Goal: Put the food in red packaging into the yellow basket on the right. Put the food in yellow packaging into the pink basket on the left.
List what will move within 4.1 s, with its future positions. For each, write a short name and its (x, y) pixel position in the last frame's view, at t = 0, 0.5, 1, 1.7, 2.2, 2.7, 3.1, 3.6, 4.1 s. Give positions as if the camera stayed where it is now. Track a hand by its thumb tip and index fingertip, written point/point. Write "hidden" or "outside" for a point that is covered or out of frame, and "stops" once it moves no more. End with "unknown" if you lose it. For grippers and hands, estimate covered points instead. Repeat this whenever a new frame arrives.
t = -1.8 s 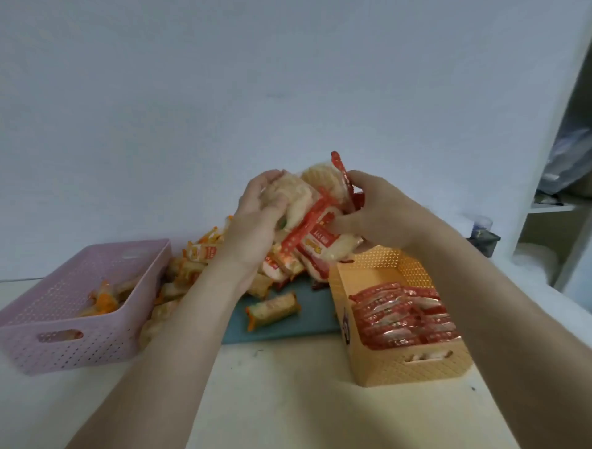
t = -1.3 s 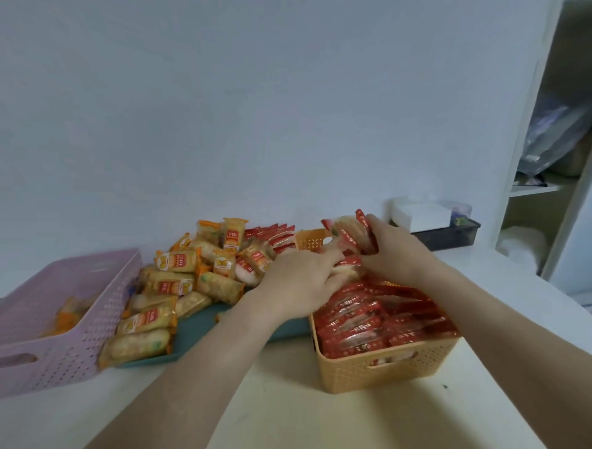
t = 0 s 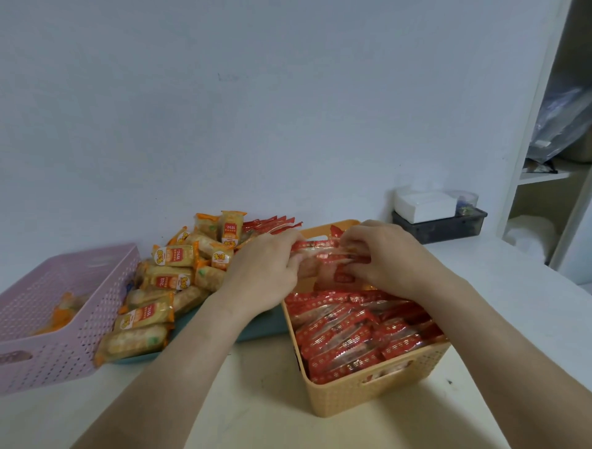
bunch of red rice cracker packets: (324, 257) (334, 252) (309, 256) (298, 264) (319, 269) stops
bunch of yellow snack packets: (141, 328) (141, 328) (141, 328) (141, 328) (141, 328) (141, 328) (211, 309) (210, 310) (186, 300)
left hand: (304, 249)/(306, 232) (335, 279)/(324, 284) (297, 256)/(303, 223) (287, 265)/(270, 252) (298, 254)/(293, 236) (194, 313)/(178, 279) (180, 284)/(190, 270) (198, 352)/(197, 287) (185, 303)/(178, 276)
right hand: (344, 265)/(337, 241) (337, 243)/(335, 228) (329, 234)/(323, 229) (302, 257)/(293, 235) (320, 246)/(316, 239) (209, 304)/(215, 263) (216, 294)/(227, 258) (205, 298)/(200, 287) (169, 266)/(201, 246)

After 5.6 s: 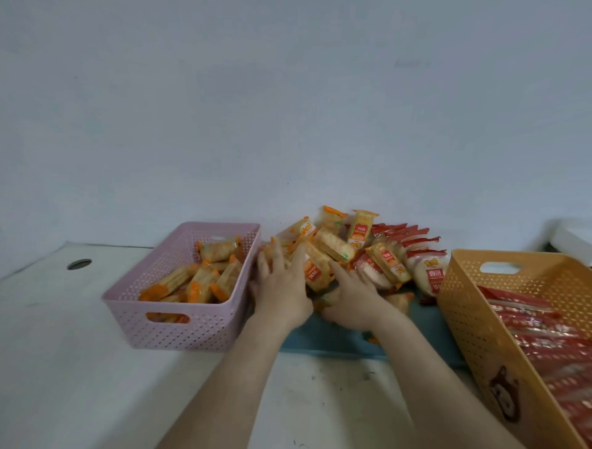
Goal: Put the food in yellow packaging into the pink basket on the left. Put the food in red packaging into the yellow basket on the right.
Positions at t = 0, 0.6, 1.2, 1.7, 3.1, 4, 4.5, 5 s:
bunch of yellow snack packets: (313, 273) (313, 286) (219, 259) (194, 264) stops
red rice cracker packet: (430, 272) (430, 272) (430, 272) (430, 272) (525, 237) (489, 231) (525, 281) (523, 336)
red rice cracker packet: (372, 270) (372, 270) (372, 270) (372, 270) (414, 283) (461, 233) (445, 286) (457, 294)
left hand: (300, 300)/(301, 245) (323, 300)/(308, 267) (211, 238)/(197, 189) (344, 228)/(353, 218) (432, 292)/(429, 286) (490, 225)/(537, 168) (486, 269)/(486, 257) (529, 315)/(520, 281)
right hand: (318, 309)/(330, 260) (319, 283)/(327, 274) (217, 234)/(228, 210) (376, 222)/(354, 223) (539, 236)/(525, 231) (498, 233)/(497, 181) (540, 276)/(537, 255) (527, 326)/(502, 313)

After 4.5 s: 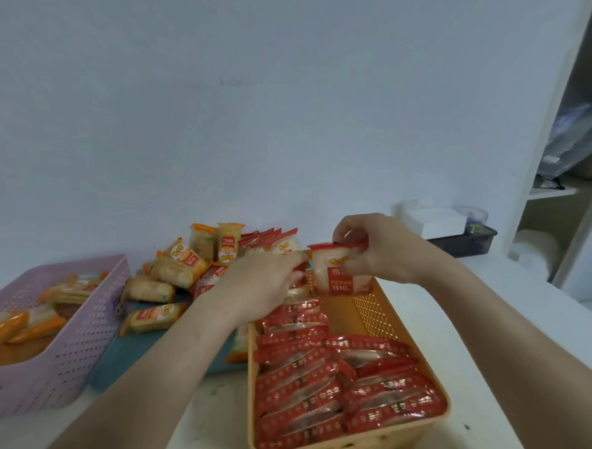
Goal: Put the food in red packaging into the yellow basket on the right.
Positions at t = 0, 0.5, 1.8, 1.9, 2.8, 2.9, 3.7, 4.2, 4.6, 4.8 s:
red rice cracker packet: (338, 270) (337, 320) (366, 336) (366, 336) (366, 336) (366, 336) hidden hidden hidden hidden
bunch of red rice cracker packets: (279, 242) (279, 242) (279, 242) (279, 242) (281, 233) (283, 217) (356, 329) stops
red rice cracker packet: (253, 242) (253, 242) (253, 242) (253, 241) (250, 235) (241, 214) (320, 241) (328, 275) (325, 291) (325, 293)
left hand: (304, 266)/(311, 254) (322, 304)/(332, 272) (298, 291)/(311, 282) (254, 251)/(269, 238) (254, 226)/(248, 222) (238, 202)/(235, 201) (328, 222)/(325, 215) (313, 270)/(316, 254) (308, 284)/(295, 286) (313, 286)/(293, 289)
right hand: (340, 265)/(334, 248) (324, 314)/(313, 305) (317, 289)/(309, 278) (318, 242)/(311, 240) (286, 237)/(285, 228) (288, 218)/(291, 212) (330, 299)/(334, 282) (337, 274)/(314, 259) (332, 327)/(309, 274) (366, 317)/(316, 280)

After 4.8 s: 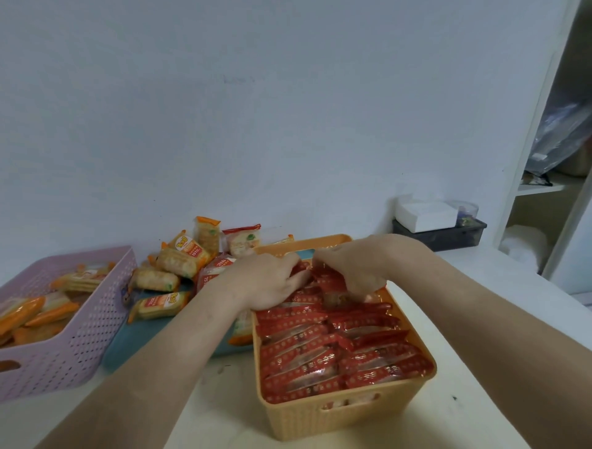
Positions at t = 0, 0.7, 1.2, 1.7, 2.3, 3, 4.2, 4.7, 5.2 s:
red rice cracker packet: (324, 278) (315, 289) (306, 286) hidden hidden hidden hidden hidden hidden
red rice cracker packet: (242, 240) (242, 240) (242, 240) (242, 240) (240, 241) (231, 245) (260, 214) (339, 232) (341, 239)
red rice cracker packet: (216, 271) (216, 271) (216, 271) (216, 271) (216, 271) (213, 271) (231, 227) (309, 239) (305, 237)
red rice cracker packet: hidden hidden hidden hidden (220, 318) (220, 318) (218, 208) (273, 265) (278, 279)
left hand: (313, 271)/(293, 275) (310, 257)/(294, 268) (309, 277)/(302, 269) (265, 244)/(278, 241) (200, 277)/(215, 281) (209, 268)/(207, 265) (250, 195)/(225, 191) (308, 251)/(285, 218) (277, 263)/(286, 270)
right hand: (362, 299)/(315, 267) (312, 272)/(338, 292) (308, 273)/(320, 274) (296, 251)/(303, 256) (245, 240)/(240, 225) (229, 232)/(232, 236) (244, 181)/(236, 181) (319, 241)/(315, 208) (313, 241)/(318, 210)

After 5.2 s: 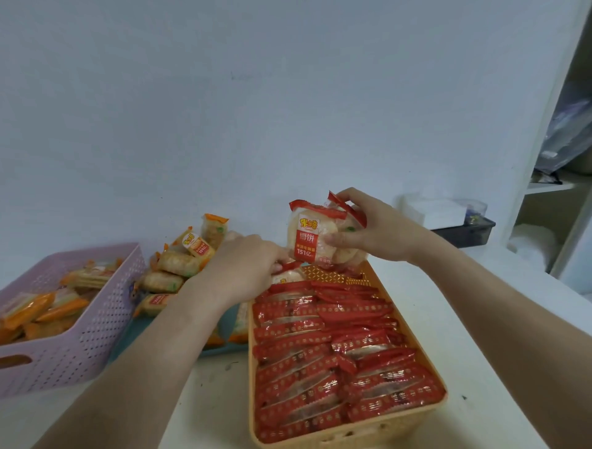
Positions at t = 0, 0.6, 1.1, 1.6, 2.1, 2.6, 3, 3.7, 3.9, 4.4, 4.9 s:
red rice cracker packet: (350, 236) (335, 255) (331, 268) (337, 273) (337, 273) (337, 273) (337, 273) (337, 273) (337, 273) hidden hidden
red rice cracker packet: (314, 234) (283, 226) (288, 242) (301, 265) (303, 272) (282, 264) (282, 264) (282, 264) hidden hidden hidden
red rice cracker packet: hidden hidden hidden hidden hidden hidden (225, 262) (255, 201) (303, 214) (328, 259) (321, 260)
left hand: (285, 260)/(293, 267) (280, 221)/(275, 205) (290, 238)/(283, 218) (305, 256)/(295, 259) (295, 256)/(301, 262) (278, 238)/(282, 238) (222, 275)/(226, 267) (267, 235)/(261, 235) (311, 268)/(312, 258) (306, 262)/(302, 264) (319, 297)/(305, 254)
right hand: (322, 238)/(326, 207) (334, 249)/(315, 229) (316, 280)/(307, 265) (329, 252)/(318, 238) (320, 248)/(319, 232) (313, 220)/(309, 217) (230, 246)/(230, 249) (253, 202)/(250, 179) (304, 205)/(296, 200) (333, 251)/(329, 255) (310, 272)/(320, 259)

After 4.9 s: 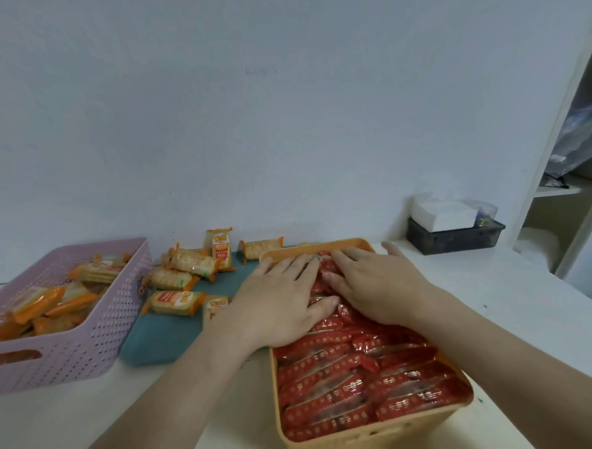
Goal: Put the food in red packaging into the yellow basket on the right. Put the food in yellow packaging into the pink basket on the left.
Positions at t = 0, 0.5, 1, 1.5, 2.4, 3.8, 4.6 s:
yellow plastic basket: (359, 344) (359, 344) (359, 344) (349, 339) (410, 267) (396, 257) (396, 257)
pink plastic basket: (67, 313) (67, 313) (67, 313) (67, 313) (67, 313) (53, 298) (293, 306)
left hand: (336, 299)/(320, 254) (326, 294)/(316, 258) (302, 301)/(293, 263) (288, 342)/(311, 326) (381, 253)/(381, 255) (108, 344)/(105, 326) (207, 327)/(219, 320)
right hand: (325, 272)/(333, 260) (327, 270)/(320, 252) (335, 280)/(344, 249) (406, 293)/(398, 318) (396, 298)/(401, 259) (217, 320)/(228, 295) (322, 276)/(314, 271)

